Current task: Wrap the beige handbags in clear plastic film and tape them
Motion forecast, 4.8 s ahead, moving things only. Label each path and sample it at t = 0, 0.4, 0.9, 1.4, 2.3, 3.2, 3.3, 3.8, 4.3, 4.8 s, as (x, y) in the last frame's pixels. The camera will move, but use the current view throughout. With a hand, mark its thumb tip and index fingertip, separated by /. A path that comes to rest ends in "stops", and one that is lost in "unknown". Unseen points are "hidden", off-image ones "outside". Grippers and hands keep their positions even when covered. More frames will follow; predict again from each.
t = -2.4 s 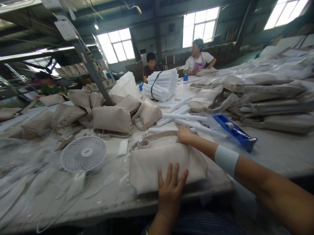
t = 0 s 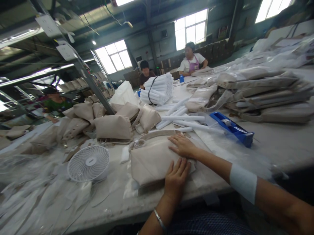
clear plastic film strip: (184, 159) (185, 156) (184, 154) (186, 156) (191, 165) (188, 158) (189, 158) (194, 168) (190, 156) (181, 148)
right hand: (169, 146)/(167, 138) (166, 147)/(173, 142) (197, 172)/(189, 162) (196, 167)/(191, 167) (207, 184)/(200, 184) (195, 166)/(190, 165) (209, 178)/(198, 173) (220, 200)/(205, 197) (202, 159)/(188, 158) (183, 150)/(183, 150)

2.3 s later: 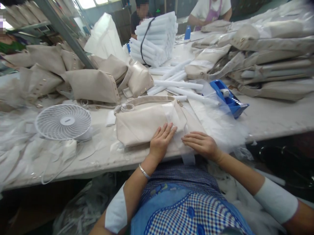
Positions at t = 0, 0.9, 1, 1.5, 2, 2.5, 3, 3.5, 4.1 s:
clear plastic film strip: (178, 131) (177, 124) (177, 125) (180, 133) (179, 123) (172, 115) (172, 117) (175, 118) (172, 114)
left hand: (168, 136)/(176, 128) (173, 133)/(176, 129) (174, 133)/(176, 130) (173, 133)/(177, 129) (173, 133)/(176, 130) (171, 132)/(176, 125) (172, 131)/(175, 124) (171, 134)/(175, 127) (168, 134)/(176, 126)
right hand: (189, 147)/(183, 147) (182, 132)/(177, 131) (192, 142)/(183, 138) (197, 158)/(185, 156) (191, 125)/(177, 124) (173, 116)/(173, 116) (164, 112)/(158, 105) (164, 113)/(161, 110) (184, 98)/(181, 95)

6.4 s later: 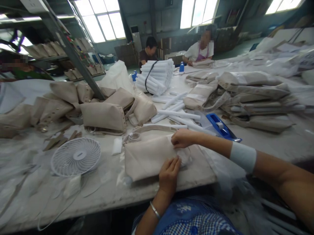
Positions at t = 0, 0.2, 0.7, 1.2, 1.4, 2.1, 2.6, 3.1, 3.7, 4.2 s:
beige handbag with ring strap: (153, 157) (154, 157) (154, 155) (154, 155) (155, 164) (159, 173) (161, 171) (167, 166) (165, 160) (160, 155)
clear plastic film strip: (181, 153) (180, 153) (177, 148) (175, 151) (181, 168) (190, 179) (191, 180) (193, 167) (185, 154) (182, 145)
left hand: (177, 166)/(181, 159) (176, 166)/(180, 159) (176, 167)/(181, 159) (151, 159)/(149, 148) (151, 161)/(147, 147) (184, 161)/(177, 151) (181, 157)/(174, 150) (160, 147)/(155, 146) (151, 157)/(150, 148) (144, 178)/(153, 167)
right hand: (176, 148)/(178, 147) (173, 146)/(172, 141) (182, 138)/(188, 143) (179, 148)/(176, 144) (186, 160)/(182, 147) (198, 160)/(191, 148) (195, 155)/(191, 146) (190, 141)/(186, 139) (180, 137)/(180, 141) (172, 182)/(171, 192)

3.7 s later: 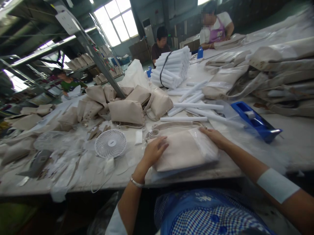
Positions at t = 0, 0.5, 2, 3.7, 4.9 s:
beige handbag with ring strap: (183, 149) (177, 145) (175, 133) (173, 145) (184, 142)
clear plastic film strip: (204, 145) (200, 136) (195, 119) hidden (203, 132)
clear plastic film strip: hidden hidden (247, 146) hidden (174, 151)
left hand: (168, 146)/(168, 139) (163, 164)/(171, 155) (168, 156)/(171, 146) (170, 164)/(175, 158) (175, 164)/(175, 158)
right hand: (199, 128)/(198, 133) (190, 169)/(190, 178) (241, 165)/(233, 162) unknown

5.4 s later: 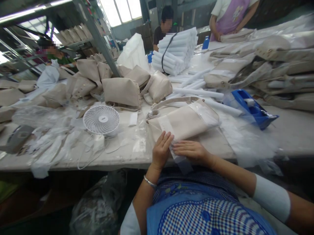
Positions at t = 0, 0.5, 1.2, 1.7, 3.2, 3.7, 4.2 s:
clear plastic film strip: (173, 140) (173, 143) (169, 134) (174, 144) (167, 132) stops
left hand: (167, 143)/(173, 135) (168, 145)/(175, 136) (170, 145)/(174, 141) (170, 145)/(174, 141) (168, 146)/(172, 138) (166, 146)/(171, 134) (167, 146)/(172, 135)
right hand: (183, 153)/(173, 154) (180, 147)/(175, 143) (181, 145)/(174, 143) (190, 165)/(180, 163) (166, 129)/(167, 126) (243, 111)/(245, 106) (270, 103)/(270, 105)

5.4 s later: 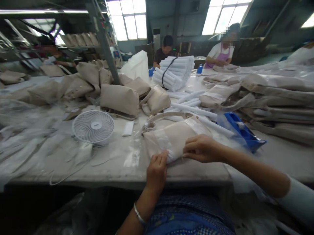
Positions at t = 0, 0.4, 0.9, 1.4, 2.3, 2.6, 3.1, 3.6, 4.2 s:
beige handbag with ring strap: (176, 138) (171, 142) (171, 140) (177, 140) (186, 149) (185, 154) (185, 151) (183, 152) (183, 152)
clear plastic film strip: (197, 127) (197, 128) (196, 129) (195, 131) (216, 152) (218, 159) hidden hidden hidden
piece of clear tape: (181, 157) (163, 147) (163, 141) hidden hidden hidden hidden hidden hidden
left hand: (162, 162)/(169, 151) (161, 160)/(167, 151) (162, 161)/(168, 151) (153, 149)/(144, 141) (184, 154)/(181, 131) (188, 164)/(186, 147) (196, 164)/(199, 142) (202, 163)/(217, 150) (200, 164)/(199, 143)
right hand: (184, 155)/(186, 156) (161, 145)/(163, 141) (161, 121)/(167, 121) (197, 124)/(196, 126) (221, 152)/(226, 139) (222, 156)/(225, 143) (225, 157)/(228, 147) (226, 160)/(224, 152) (222, 163)/(228, 148)

